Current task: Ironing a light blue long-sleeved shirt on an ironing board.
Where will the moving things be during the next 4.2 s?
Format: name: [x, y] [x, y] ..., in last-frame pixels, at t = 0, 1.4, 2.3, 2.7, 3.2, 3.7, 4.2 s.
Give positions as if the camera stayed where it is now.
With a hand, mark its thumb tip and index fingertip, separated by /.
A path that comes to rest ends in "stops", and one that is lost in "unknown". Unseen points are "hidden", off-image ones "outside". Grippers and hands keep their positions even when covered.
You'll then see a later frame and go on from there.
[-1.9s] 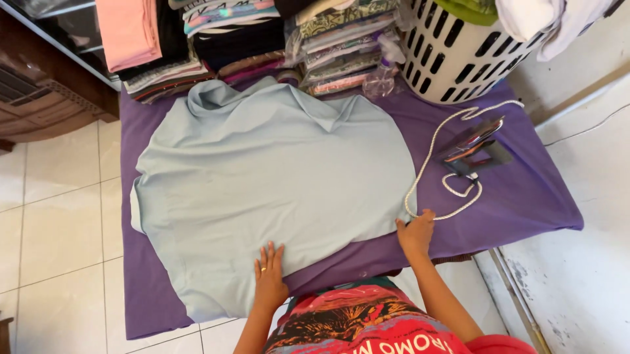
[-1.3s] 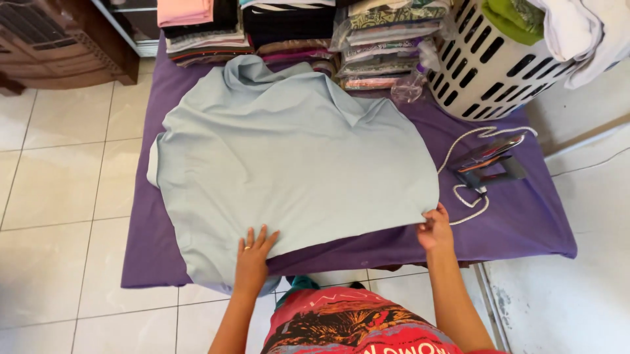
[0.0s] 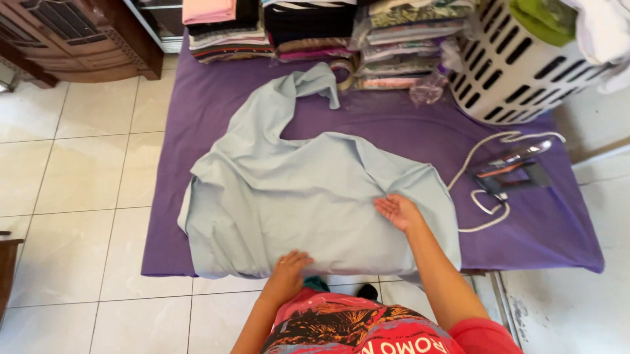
light blue long-sleeved shirt: [310, 206] [307, 204] [323, 207] [323, 203] [326, 199] [316, 191] [336, 194]
left hand: [298, 278]/[311, 259] [280, 138]/[278, 138] [281, 141]/[277, 142] [276, 142]/[274, 144] [274, 137]/[273, 139] [408, 135]/[409, 129] [409, 113]/[412, 107]
right hand: [390, 196]/[385, 194] [405, 146]/[406, 146] [410, 152]/[404, 157] [423, 140]/[425, 138] [433, 140]/[439, 138] [414, 138]/[415, 133] [433, 206]/[440, 202]

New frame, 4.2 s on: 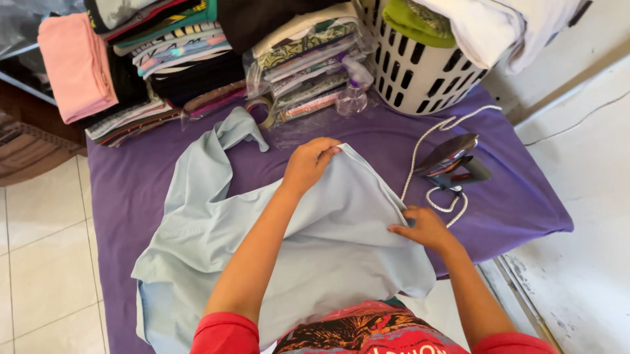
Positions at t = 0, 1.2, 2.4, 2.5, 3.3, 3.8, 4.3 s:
light blue long-sleeved shirt: [290, 246] [312, 233] [295, 234] [293, 236] [266, 255] stops
corded clothes iron: [452, 164] [452, 164] [452, 164] [452, 164] [376, 185] [375, 201] [394, 202]
left hand: [337, 152]/[339, 145] [360, 129]/[362, 127] [384, 196]/[388, 177] [396, 208]/[398, 182] [325, 228]/[312, 207] [342, 229]/[298, 209] [342, 231]/[296, 209]
right hand: [392, 230]/[399, 221] [402, 192]/[404, 182] [427, 197]/[433, 196] [431, 199]/[438, 198] [374, 178]/[386, 167] [365, 189]/[376, 183] [380, 204]/[389, 194]

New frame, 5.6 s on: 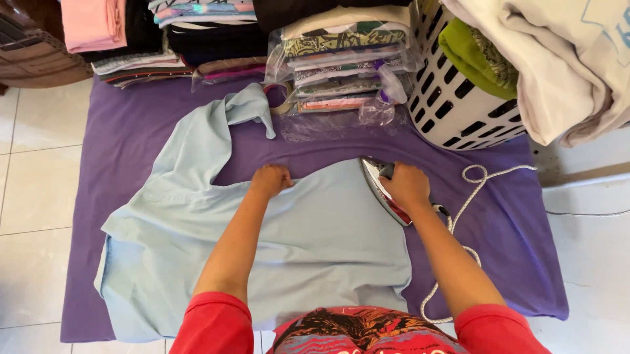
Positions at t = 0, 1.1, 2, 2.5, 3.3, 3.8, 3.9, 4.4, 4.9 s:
corded clothes iron: [394, 192] [362, 183] [323, 183] [282, 190] [308, 184] [396, 183] [399, 178] [399, 176] [400, 168]
left hand: [292, 182]/[286, 179] [288, 173]/[282, 173] [255, 179]/[252, 176] [209, 175]/[203, 165] [250, 188]/[225, 164] [286, 210]/[270, 185] [326, 240]/[323, 214] [406, 317]/[416, 292] [453, 310]/[454, 269]
right hand: [381, 179]/[396, 175] [348, 182]/[356, 171] [303, 185]/[310, 174] [259, 192]/[266, 181] [284, 178]/[295, 168] [383, 166]/[402, 160] [390, 164]/[408, 158] [388, 183]/[389, 163] [393, 173]/[395, 158]

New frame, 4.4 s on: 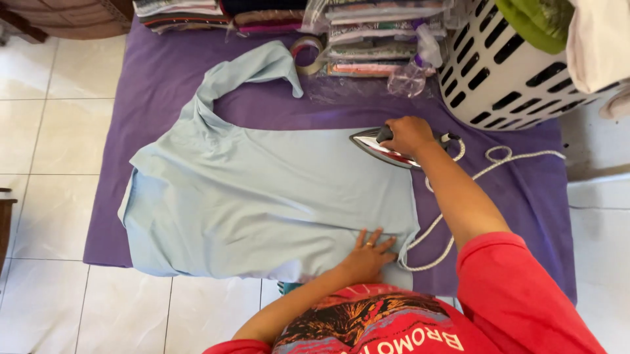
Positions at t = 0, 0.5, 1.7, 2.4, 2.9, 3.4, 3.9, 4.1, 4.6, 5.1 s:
light blue long-sleeved shirt: [266, 197] [266, 197] [266, 197] [281, 194] [297, 187] [297, 187] [296, 176] [297, 176] [297, 175] [302, 178]
corded clothes iron: [396, 146] [400, 137] [424, 179] [431, 184] [437, 198] [444, 203] [443, 185] [427, 160] [433, 179] [434, 181]
left hand: [380, 279]/[393, 258] [426, 277]/[435, 241] [418, 274]/[431, 253] [416, 264]/[416, 264] [429, 274]/[432, 267] [340, 261]/[341, 238] [331, 244]/[330, 243] [331, 245]/[331, 244] [329, 258]/[333, 256] [405, 256]/[405, 248]
right hand: [382, 149]/[386, 130] [388, 140]/[393, 126] [409, 194]/[416, 181] [416, 199]/[422, 186] [423, 211]/[430, 198] [431, 214]/[439, 203] [427, 188]/[435, 176] [413, 161]/[421, 149] [417, 186]/[426, 175] [422, 179]/[430, 169]

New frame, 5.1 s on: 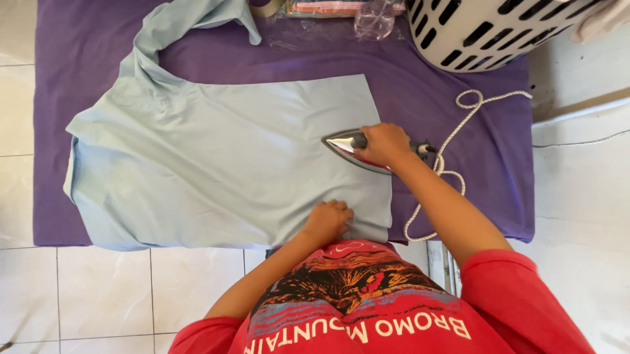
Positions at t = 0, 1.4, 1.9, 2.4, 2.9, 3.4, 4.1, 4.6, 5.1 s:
corded clothes iron: [369, 150] [357, 150] [374, 168] [379, 165] [373, 154] [286, 156] [336, 141] [323, 140] [332, 110]
left hand: [347, 229]/[347, 221] [324, 214]/[300, 170] [326, 213]/[293, 171] [326, 214]/[289, 171] [308, 201]/[261, 159] [219, 191]/[162, 171] [221, 196]/[161, 179] [220, 201]/[161, 183] [221, 206]/[160, 189]
right hand: [356, 150]/[364, 138] [344, 151]/[354, 139] [366, 181]/[372, 171] [370, 180]/[377, 169] [358, 149]/[373, 138] [267, 161]/[281, 151] [328, 129]/[344, 120] [306, 137]/[317, 126] [322, 91]/[339, 82]

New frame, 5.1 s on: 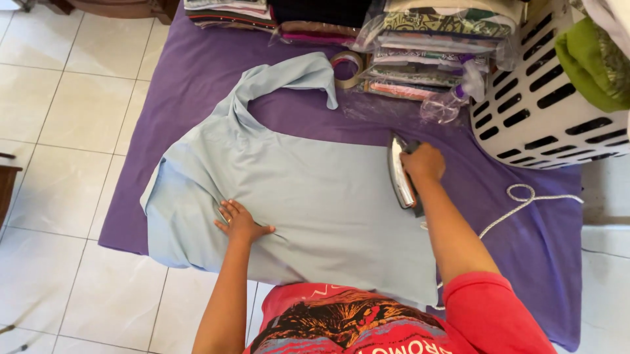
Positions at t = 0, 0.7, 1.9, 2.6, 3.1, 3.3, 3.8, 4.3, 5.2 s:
light blue long-sleeved shirt: [290, 208] [290, 208] [290, 208] [285, 213] [283, 211] [286, 211] [282, 211] [284, 210] [281, 224]
corded clothes iron: [407, 173] [306, 170] [274, 180] [291, 170] [305, 170] [299, 187] [291, 176] [282, 162] [270, 180]
left hand: [276, 232]/[227, 201] [263, 221]/[225, 189] [163, 180]/[153, 159] [190, 141]/[193, 144] stops
right hand: [401, 155]/[419, 151] [290, 156]/[308, 155] [257, 179]/[270, 171] [280, 151]/[300, 149] [298, 148]/[319, 151] [291, 170]/[310, 172] [285, 151]/[298, 165] [287, 135]/[289, 152] [263, 160]/[281, 163]

